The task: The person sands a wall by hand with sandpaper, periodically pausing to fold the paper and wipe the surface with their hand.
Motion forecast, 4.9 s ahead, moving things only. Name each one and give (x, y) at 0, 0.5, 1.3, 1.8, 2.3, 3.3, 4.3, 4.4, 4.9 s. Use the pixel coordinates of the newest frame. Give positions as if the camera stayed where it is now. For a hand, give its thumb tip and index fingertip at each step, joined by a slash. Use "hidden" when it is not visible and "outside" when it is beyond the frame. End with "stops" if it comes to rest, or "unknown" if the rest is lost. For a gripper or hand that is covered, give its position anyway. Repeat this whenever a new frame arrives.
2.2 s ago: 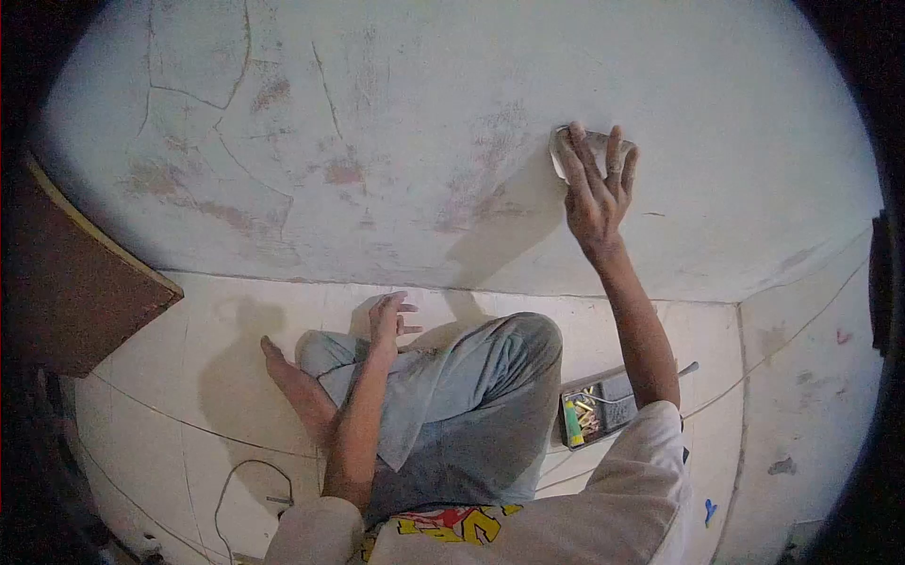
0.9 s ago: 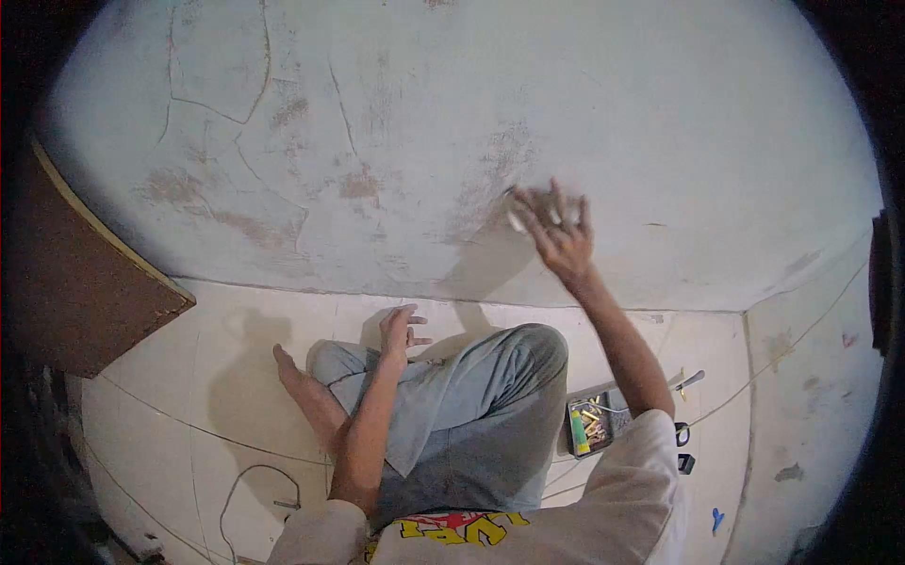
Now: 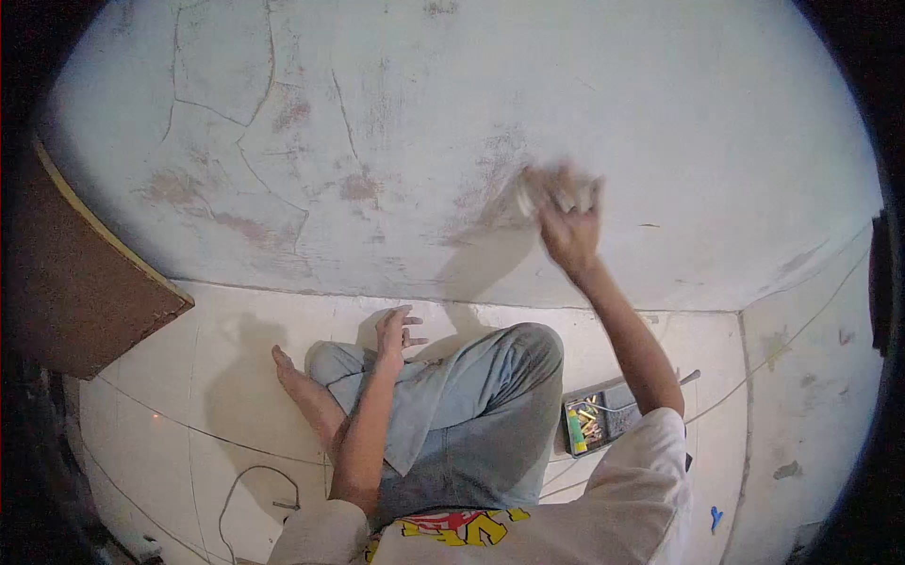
folded sandpaper, reddish-brown with pale backing: (557, 194) (574, 186) (607, 153) (598, 167) (575, 176) (530, 224) (562, 186) (624, 120) (628, 141)
right hand: (541, 204)/(526, 178) (553, 200)/(548, 171) (584, 169)/(581, 138) (575, 179)/(571, 149) (564, 183)/(556, 158) (521, 229)/(511, 204) (554, 192)/(540, 164) (592, 147)/(589, 109) (607, 160)/(607, 125)

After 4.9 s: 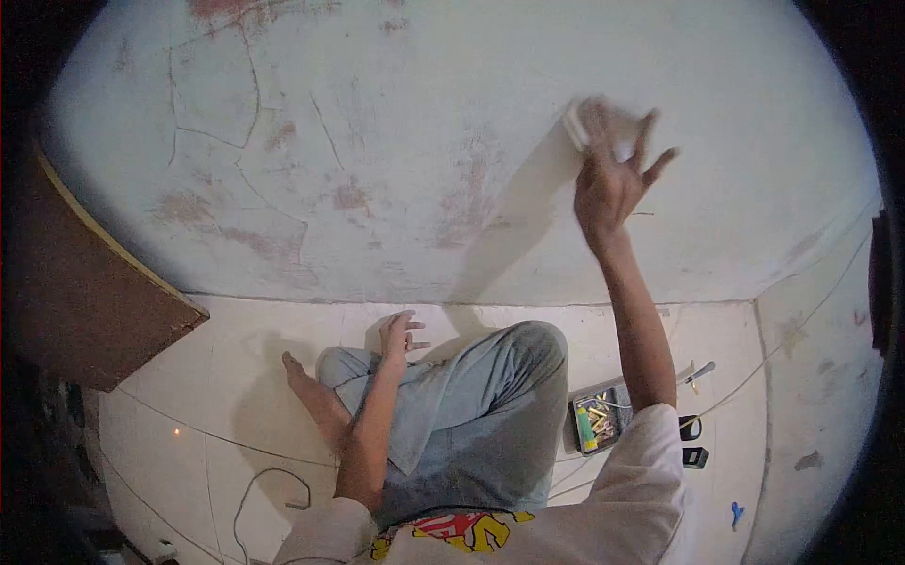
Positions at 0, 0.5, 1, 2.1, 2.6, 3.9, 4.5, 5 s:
folded sandpaper, reddish-brown with pale backing: (602, 129) (606, 127) (573, 145) (611, 109) (642, 103) (527, 210) (434, 317) (431, 322)
right hand: (584, 150)/(578, 116) (586, 146)/(583, 113) (566, 157)/(558, 125) (585, 132)/(585, 96) (598, 128)/(602, 95) (529, 210)/(517, 184) (438, 294)/(434, 294) (441, 301)/(440, 297)

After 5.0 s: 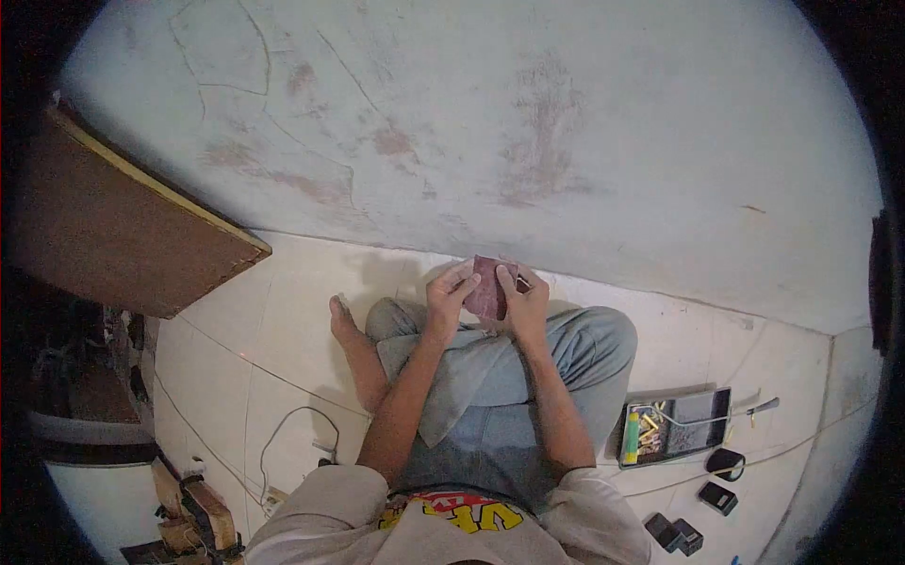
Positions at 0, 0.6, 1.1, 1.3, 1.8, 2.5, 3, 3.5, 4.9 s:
folded sandpaper, reddish-brown with pale backing: (488, 288) (489, 286) (487, 284) (483, 285) (486, 285) (483, 286) (495, 291) (499, 289) (513, 285)
left hand: (479, 275)/(475, 259) (475, 271)/(475, 260) (475, 272)/(473, 255) (476, 273)/(474, 257) (475, 269)/(475, 254) (478, 272)/(475, 256) (483, 274)/(477, 256) (479, 275)/(465, 257) (487, 285)/(489, 282)
right hand: (501, 267)/(503, 260) (502, 267)/(502, 267) (501, 260)/(499, 262) (502, 263)/(510, 264) (499, 262)/(500, 266) (502, 257)/(489, 252) (527, 250)/(489, 247) (526, 252)/(495, 247) (528, 252)/(508, 244)

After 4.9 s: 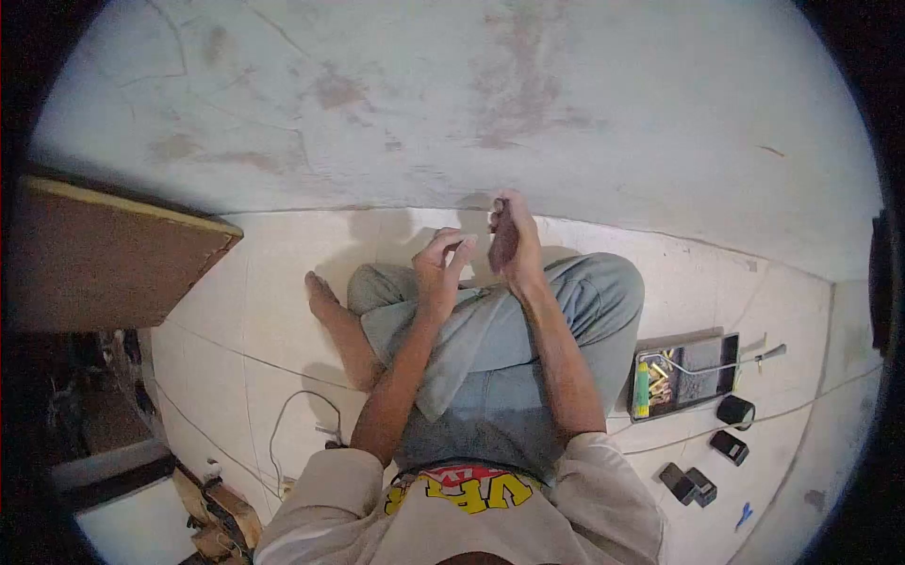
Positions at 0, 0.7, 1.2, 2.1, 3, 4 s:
folded sandpaper, reddish-brown with pale backing: (502, 237) (496, 218) (496, 217) (497, 241) (472, 230) (469, 231)
left hand: (472, 239)/(474, 236) (453, 228)/(462, 224) (456, 227)/(464, 223) (503, 260)/(487, 215) (485, 243)/(479, 226) (482, 243)/(476, 228)
right hand: (516, 198)/(491, 191) (470, 232)/(473, 213) (471, 231)/(475, 211) (488, 210)/(484, 203) (674, 195)/(674, 193) (659, 202)/(666, 208)

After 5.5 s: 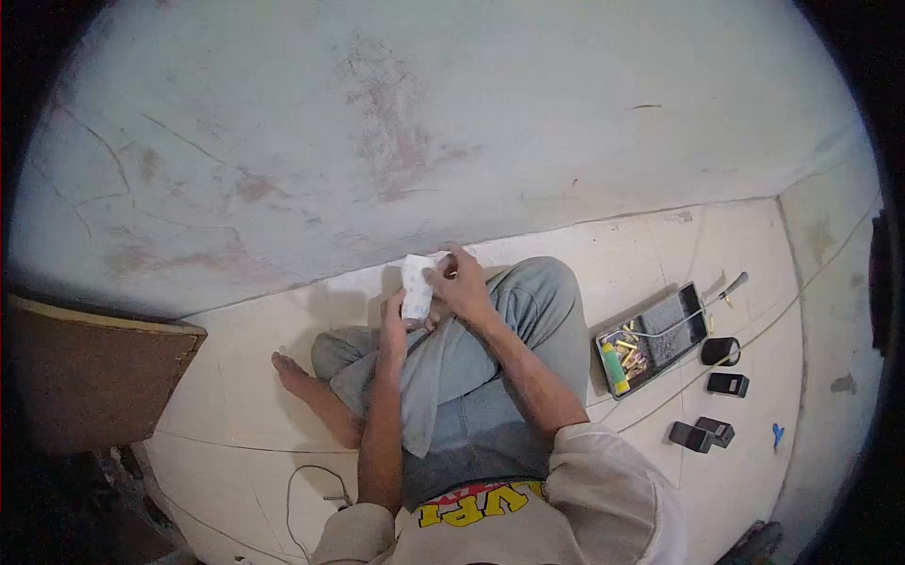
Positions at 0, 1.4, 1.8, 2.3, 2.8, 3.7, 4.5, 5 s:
folded sandpaper, reddish-brown with pale backing: (417, 285) (370, 187) (315, 96) (314, 61) (344, 101) (358, 162) (370, 114) (368, 164)
left hand: (408, 300)/(407, 288) (364, 209)/(364, 171) (346, 129)/(316, 84) (350, 102)/(319, 51) (365, 128)/(343, 79) (382, 177)/(363, 136) (387, 140)/(369, 92) (381, 175)/(366, 136)
right hand: (427, 270)/(434, 251) (416, 270)/(424, 231) (417, 273)/(424, 236) (415, 272)/(425, 238) stops

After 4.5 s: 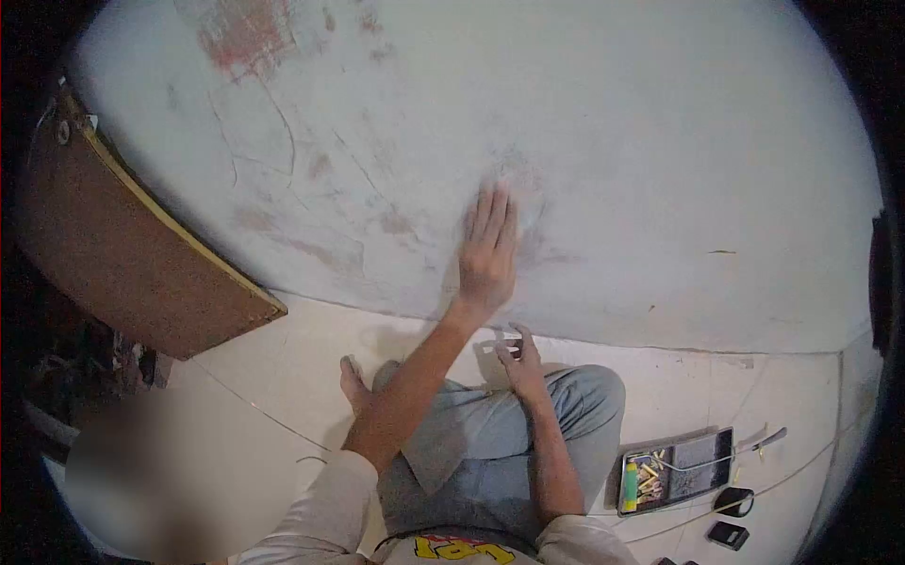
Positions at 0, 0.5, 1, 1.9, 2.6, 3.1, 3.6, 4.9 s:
folded sandpaper, reddish-brown with pale backing: (505, 206) (491, 243) (499, 258) (501, 148) (468, 218) (467, 191) (484, 171) (487, 249)
left hand: (512, 230)/(509, 190) (498, 254)/(497, 220) (500, 268)/(500, 235) (500, 186)/(503, 141) (486, 239)/(472, 200) (489, 220)/(475, 178) (498, 207)/(484, 162) (500, 263)/(492, 228)

